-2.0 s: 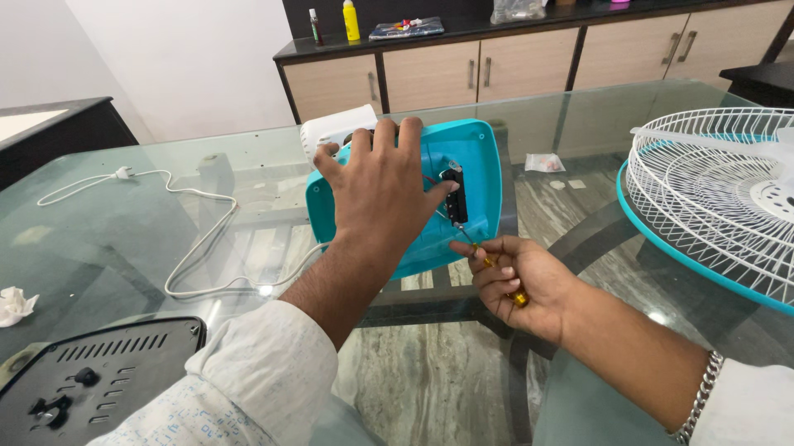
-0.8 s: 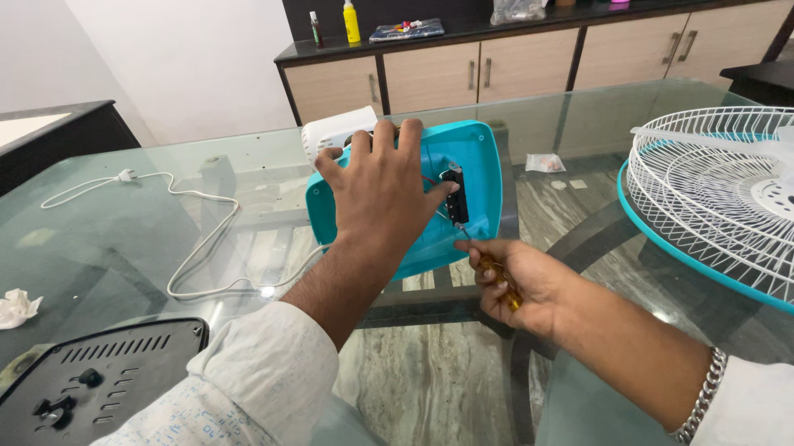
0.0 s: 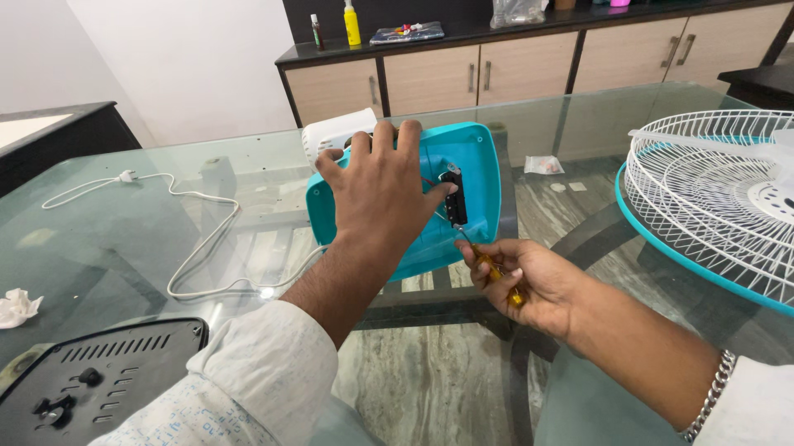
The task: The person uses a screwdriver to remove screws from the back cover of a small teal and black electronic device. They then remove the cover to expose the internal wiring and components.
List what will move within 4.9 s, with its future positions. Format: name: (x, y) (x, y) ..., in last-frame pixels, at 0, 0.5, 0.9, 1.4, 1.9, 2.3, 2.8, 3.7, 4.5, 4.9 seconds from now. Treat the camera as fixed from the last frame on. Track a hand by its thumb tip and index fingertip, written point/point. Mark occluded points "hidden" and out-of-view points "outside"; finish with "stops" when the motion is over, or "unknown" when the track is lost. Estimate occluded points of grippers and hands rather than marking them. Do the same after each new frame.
yellow-handled screwdriver: (491, 266) (491, 266) (490, 266) (492, 266) (477, 246) (492, 265) (492, 269) (498, 273) stops

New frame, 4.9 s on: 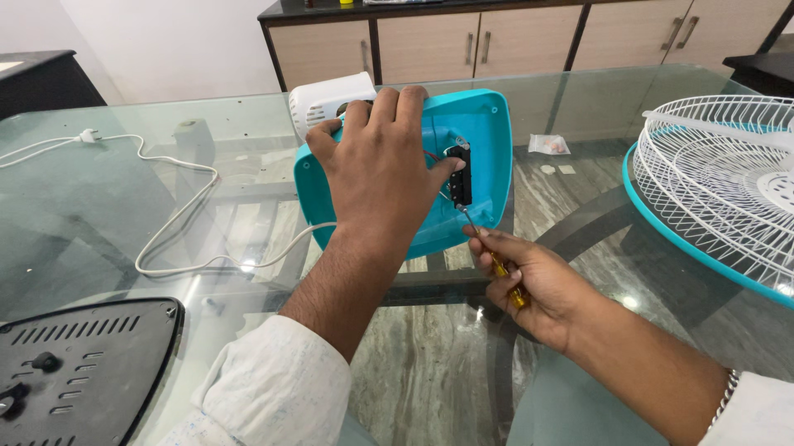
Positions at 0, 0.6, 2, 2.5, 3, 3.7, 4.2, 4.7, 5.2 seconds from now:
yellow-handled screwdriver: (495, 260) (488, 262) (496, 243) (473, 218) (474, 220) (491, 247) stops
right hand: (486, 232)/(468, 236) (472, 247)/(467, 234) (478, 216)/(461, 222) (479, 228)/(472, 225) (479, 215)/(463, 231) (474, 221)/(457, 224) stops

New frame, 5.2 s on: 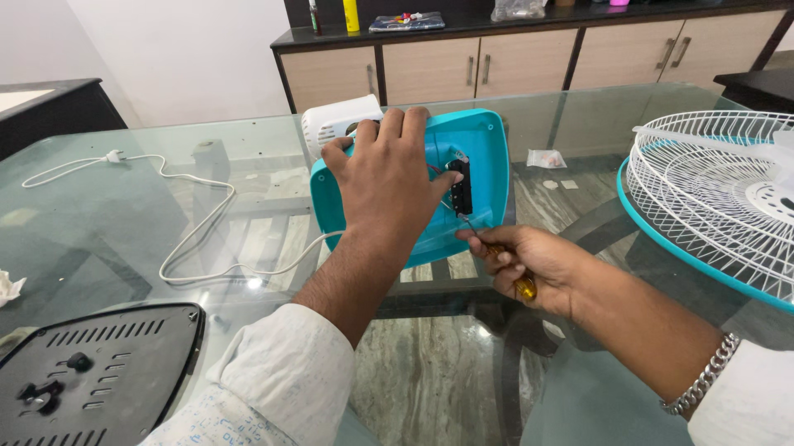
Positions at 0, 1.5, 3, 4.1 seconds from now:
yellow-handled screwdriver: (498, 256) (510, 229) (480, 221) (487, 231)
left hand: (448, 182)/(415, 119) (446, 183)/(416, 121) (441, 189)/(415, 120) (459, 239)/(466, 240)
right hand: (479, 230)/(462, 236) (488, 235)/(494, 215) (468, 231)/(478, 223) (471, 240)/(478, 226)

